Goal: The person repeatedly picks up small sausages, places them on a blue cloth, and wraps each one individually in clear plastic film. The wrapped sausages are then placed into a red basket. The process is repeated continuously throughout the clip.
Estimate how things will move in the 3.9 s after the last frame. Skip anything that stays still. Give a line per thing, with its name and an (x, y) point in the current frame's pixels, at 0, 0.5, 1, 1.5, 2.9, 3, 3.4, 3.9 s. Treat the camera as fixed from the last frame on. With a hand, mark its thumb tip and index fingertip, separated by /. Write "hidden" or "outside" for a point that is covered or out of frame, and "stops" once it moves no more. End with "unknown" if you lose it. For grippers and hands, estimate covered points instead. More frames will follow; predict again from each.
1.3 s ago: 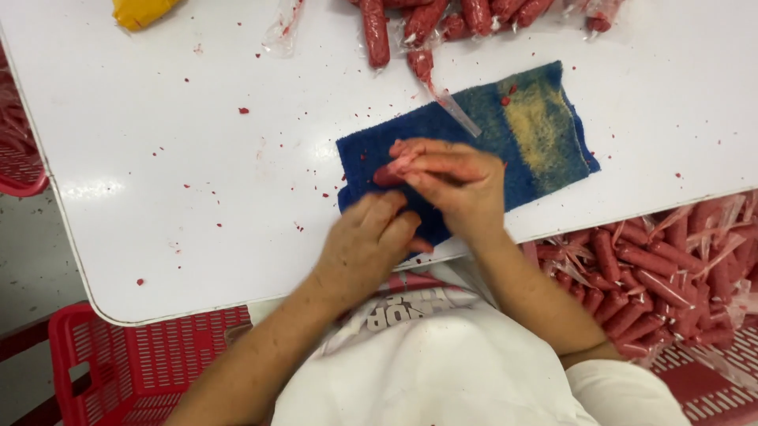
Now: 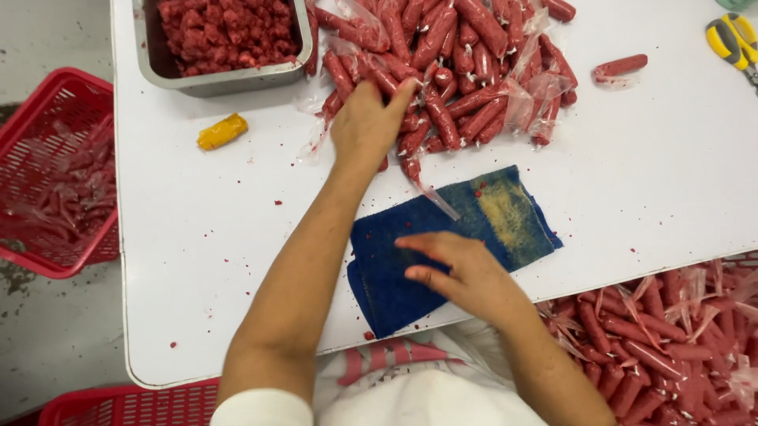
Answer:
red sausage in clear plastic film: hidden (429, 223) (392, 262) (456, 298) (379, 254) (391, 238) (401, 248) (413, 259)
left hand: (420, 86)/(387, 104) (409, 254)/(423, 242) (374, 297)/(393, 266) (476, 263)/(477, 260) (420, 280)/(421, 295) (409, 273)/(405, 289) (427, 336)/(405, 281) (405, 267)/(407, 257)
right hand: (405, 272)/(397, 244) (470, 196)/(438, 175) (559, 231)/(542, 228) (460, 258)/(454, 307) (410, 256)/(410, 255) (411, 265)/(410, 260) (408, 285)/(404, 303) (389, 269)/(417, 249)

